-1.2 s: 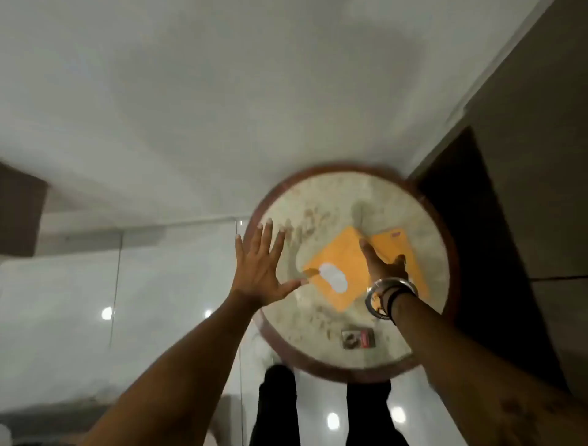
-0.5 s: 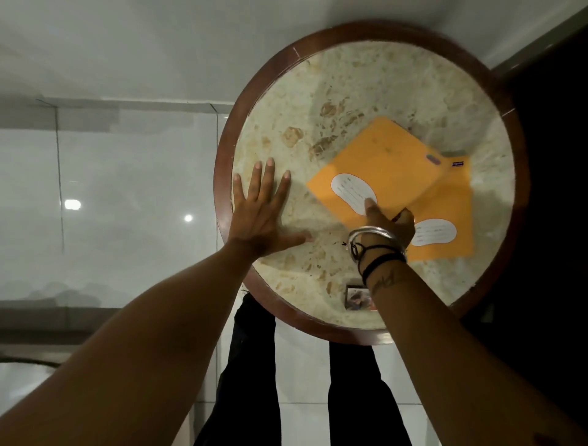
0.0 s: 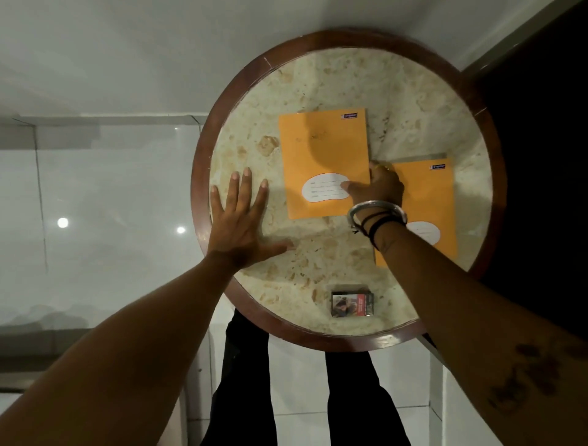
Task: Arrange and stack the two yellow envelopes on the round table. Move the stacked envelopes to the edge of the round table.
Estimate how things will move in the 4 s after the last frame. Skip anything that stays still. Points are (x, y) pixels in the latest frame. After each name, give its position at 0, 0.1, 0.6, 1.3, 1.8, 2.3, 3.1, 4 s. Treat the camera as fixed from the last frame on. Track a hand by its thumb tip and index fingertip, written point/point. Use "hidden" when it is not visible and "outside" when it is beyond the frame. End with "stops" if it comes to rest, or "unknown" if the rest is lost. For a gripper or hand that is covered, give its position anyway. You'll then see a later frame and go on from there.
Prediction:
yellow envelope with white label: (416, 211) (416, 211) (412, 215) (395, 153) (325, 163) (333, 146) (408, 116) (420, 116)
left hand: (292, 242)/(261, 181) (291, 242)/(260, 181) (291, 243)/(258, 181) (292, 240)/(259, 176) (300, 209)/(267, 170) (293, 116)/(296, 136) (395, 94)/(372, 110) (361, 152)/(324, 121)
right hand: (345, 180)/(370, 167) (350, 183)/(372, 173) (403, 225)/(456, 221) (418, 161)/(427, 150) (353, 164)/(364, 159) (355, 137)/(365, 140) (441, 92)/(444, 95) (415, 169)/(426, 165)

